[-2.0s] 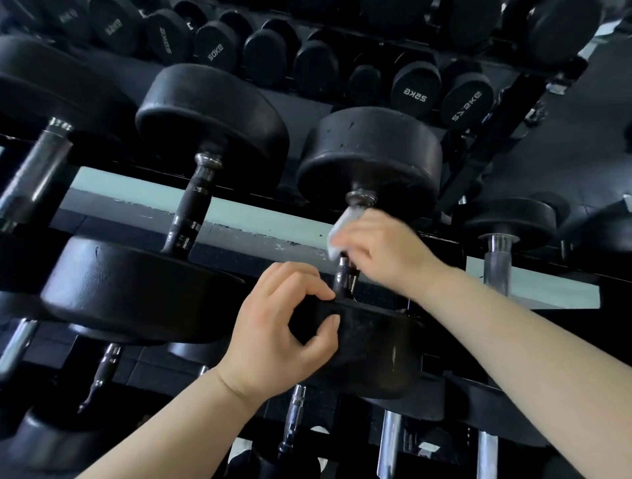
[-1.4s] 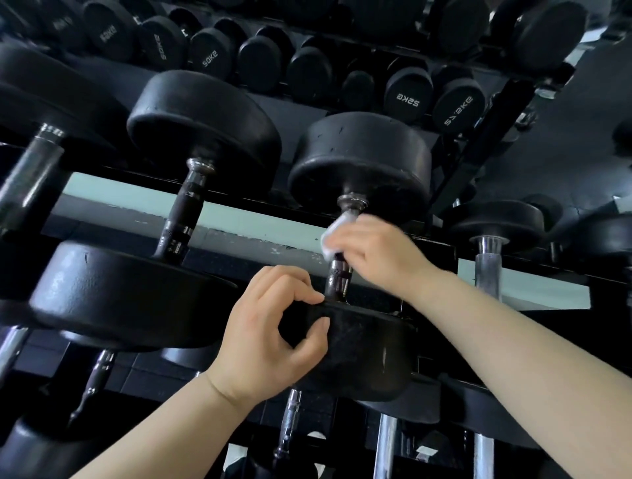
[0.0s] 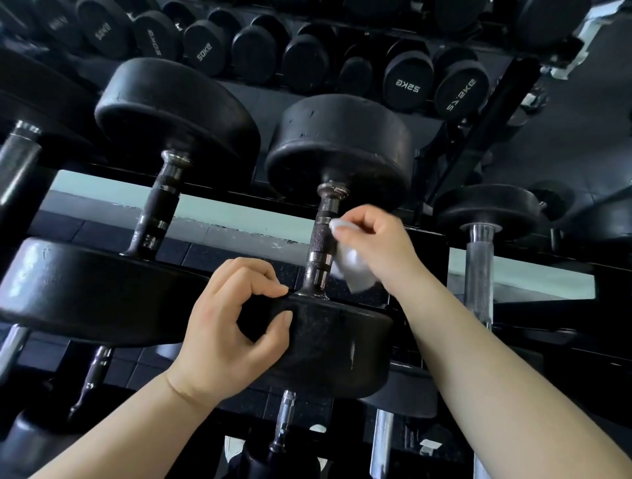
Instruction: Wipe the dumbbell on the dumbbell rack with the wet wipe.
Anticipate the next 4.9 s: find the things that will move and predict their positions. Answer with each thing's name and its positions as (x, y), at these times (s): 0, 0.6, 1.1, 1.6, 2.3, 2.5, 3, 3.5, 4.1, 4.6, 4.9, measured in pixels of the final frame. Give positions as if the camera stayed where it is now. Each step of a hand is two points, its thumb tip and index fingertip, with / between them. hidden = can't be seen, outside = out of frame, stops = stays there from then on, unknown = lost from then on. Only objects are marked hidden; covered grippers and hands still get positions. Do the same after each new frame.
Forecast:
white wet wipe: (351, 259) (346, 263) (348, 282) (275, 210) (306, 254) (312, 231) (302, 251) (298, 262) (329, 234) (327, 231) (308, 246)
left hand: (287, 307)/(286, 290) (287, 307)/(286, 291) (291, 306)/(291, 296) (270, 207)/(258, 211) (328, 244)/(319, 244) (327, 221)/(325, 213) (322, 246)/(319, 240) (318, 256)/(320, 248) (320, 202)/(326, 207) (309, 226)/(324, 212) (296, 246)/(314, 233)
right hand: (327, 222)/(332, 224) (324, 234)/(330, 241) (325, 258)/(328, 260) (336, 224)/(327, 214) (348, 257)/(326, 268) (350, 261)/(327, 269) (346, 261)/(325, 273) (345, 261)/(323, 273) (344, 258)/(323, 274) (343, 263)/(322, 275) (345, 264)/(323, 276)

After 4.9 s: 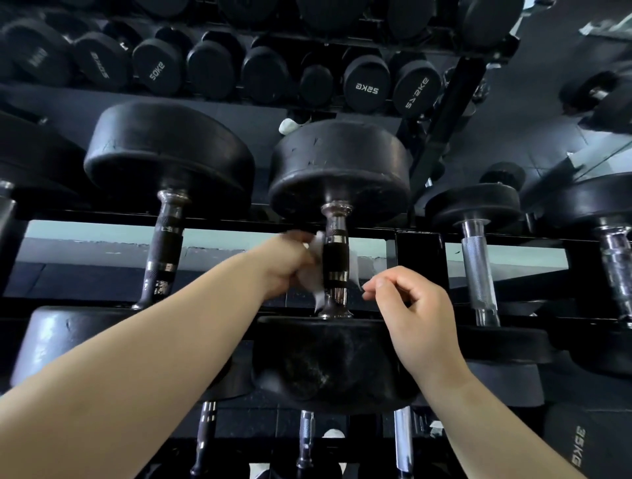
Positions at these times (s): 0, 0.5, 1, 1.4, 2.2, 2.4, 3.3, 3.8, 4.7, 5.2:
white wet wipe: (321, 265) (318, 257) (318, 258) (274, 274) (142, 250) (155, 237) (147, 214) (154, 217) (184, 217) (160, 248)
left hand: (309, 266)/(326, 252) (305, 262)/(324, 245) (305, 265)/(329, 253) (249, 275)/(272, 247) (86, 318)/(113, 310) (92, 315)/(102, 305) (89, 311)/(106, 304) (85, 309)/(108, 303) stops
right hand: (375, 282)/(356, 297) (376, 283)/(357, 293) (371, 279)/(361, 288) (338, 274)/(351, 219) (136, 224)/(123, 218) (154, 215)/(153, 184) (146, 216)/(159, 228) (163, 221)/(159, 226) (181, 228)/(172, 217) (165, 264)/(146, 255)

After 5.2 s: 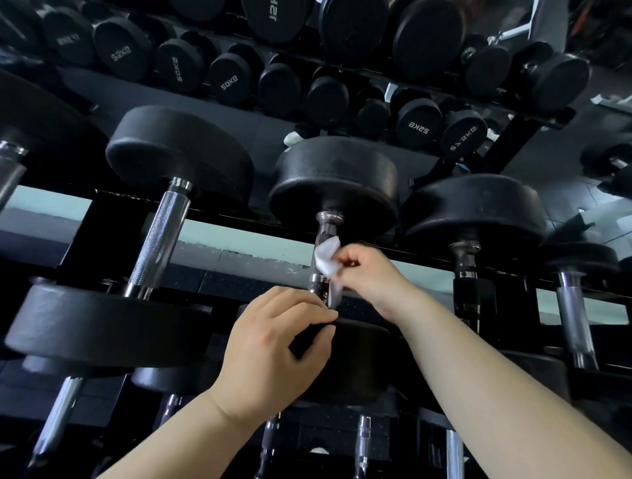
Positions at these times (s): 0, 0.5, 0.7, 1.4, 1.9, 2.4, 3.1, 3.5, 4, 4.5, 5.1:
white wet wipe: (329, 264) (322, 285) (336, 241) (320, 277) (324, 274) (262, 251) (312, 254) (311, 243) (300, 278) (304, 275) (305, 286)
left hand: (328, 318)/(331, 313) (321, 328)/(322, 302) (309, 329)/(311, 301) (310, 329)/(312, 301) (314, 335)/(321, 298) (255, 228)/(246, 238) (321, 263)/(321, 257) (313, 248)/(316, 247) (303, 275)/(305, 277) (299, 274)/(307, 270) (301, 289)/(317, 283)
right hand: (327, 278)/(322, 269) (323, 300)/(321, 293) (330, 250)/(330, 244) (318, 283)/(312, 279) (325, 274)/(318, 274) (331, 258)/(324, 248) (341, 270)/(328, 278) stops

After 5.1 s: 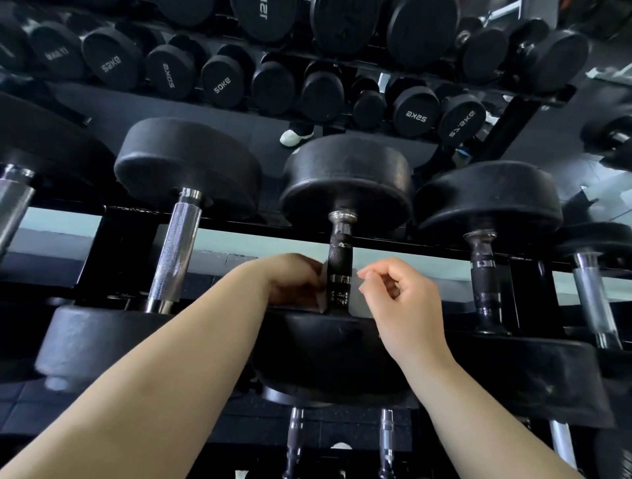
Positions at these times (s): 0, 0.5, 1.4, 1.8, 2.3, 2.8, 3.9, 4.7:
white wet wipe: (323, 286) (322, 281) (325, 249) (310, 260) (272, 329) (184, 318) (161, 232) (165, 262)
left hand: (319, 289)/(335, 283) (316, 279)/(334, 275) (320, 266)/(337, 256) (298, 270)/(320, 256) (247, 308)/(262, 285) (72, 309)/(70, 314) (96, 286)/(106, 298) (97, 289)/(108, 303)
right hand: (361, 273)/(351, 281) (364, 271)/(358, 282) (361, 273)/(354, 284) (358, 273)/(356, 288) (266, 303)/(252, 272) (180, 297)/(171, 287) (154, 242)/(174, 246) (162, 250)/(163, 253)

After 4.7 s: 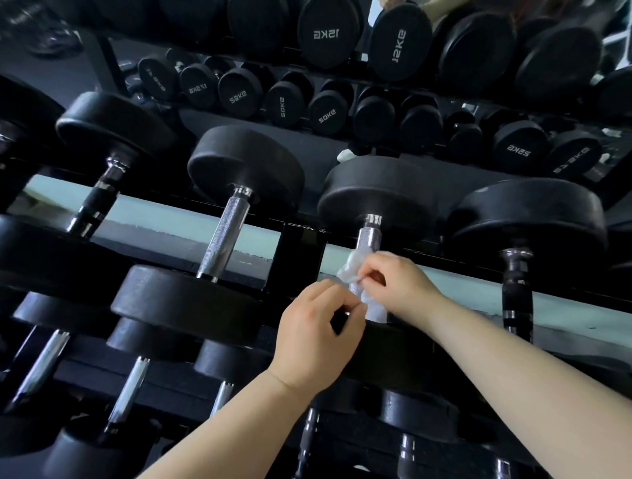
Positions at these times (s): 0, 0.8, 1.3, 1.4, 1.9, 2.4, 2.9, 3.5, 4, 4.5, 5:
white wet wipe: (360, 281) (370, 294) (371, 289) (374, 262) (365, 248) (353, 260) (355, 237) (351, 278) (338, 249) (364, 256) (363, 259)
left hand: (358, 300)/(351, 313) (360, 301)/(360, 314) (360, 300)/(359, 310) (360, 299)/(362, 311) (356, 303)/(356, 312) (340, 316)/(347, 301) (336, 313)/(346, 300) (346, 265)/(338, 258) (342, 243)/(330, 241) (356, 240)/(367, 245) (350, 254)/(355, 255)
right hand: (360, 270)/(357, 272) (364, 276)/(365, 281) (366, 268)/(369, 269) (376, 241)/(378, 244) (367, 238)/(366, 244) (349, 266)/(355, 279) (351, 243)/(349, 246) (347, 257)/(340, 255) (402, 282)/(386, 290) (400, 287)/(387, 299) (400, 290)/(386, 300)

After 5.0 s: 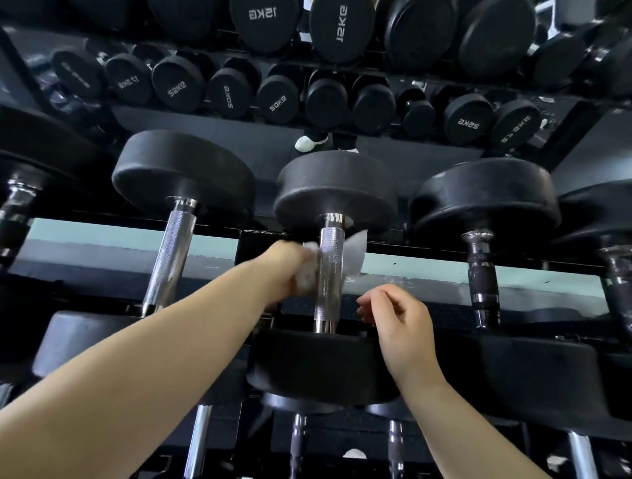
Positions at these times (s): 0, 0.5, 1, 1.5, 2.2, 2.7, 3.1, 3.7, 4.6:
white wet wipe: (328, 262) (306, 306) (309, 303) (290, 273) (224, 373) (46, 378) (32, 365) (144, 229) (157, 254)
left hand: (314, 257)/(319, 259) (315, 288)/(323, 296) (308, 283)/(318, 291) (269, 249)/(279, 249) (199, 385)/(201, 374) (41, 364)/(24, 344) (26, 339)/(37, 360) (72, 299)/(101, 305) (67, 302)/(101, 307)
right hand: (369, 293)/(355, 308) (369, 293)/(355, 309) (369, 293)/(359, 316) (370, 292)/(371, 319) (232, 351)/(241, 355) (57, 354)/(23, 354) outside (154, 243)/(148, 244) (154, 246)/(157, 248)

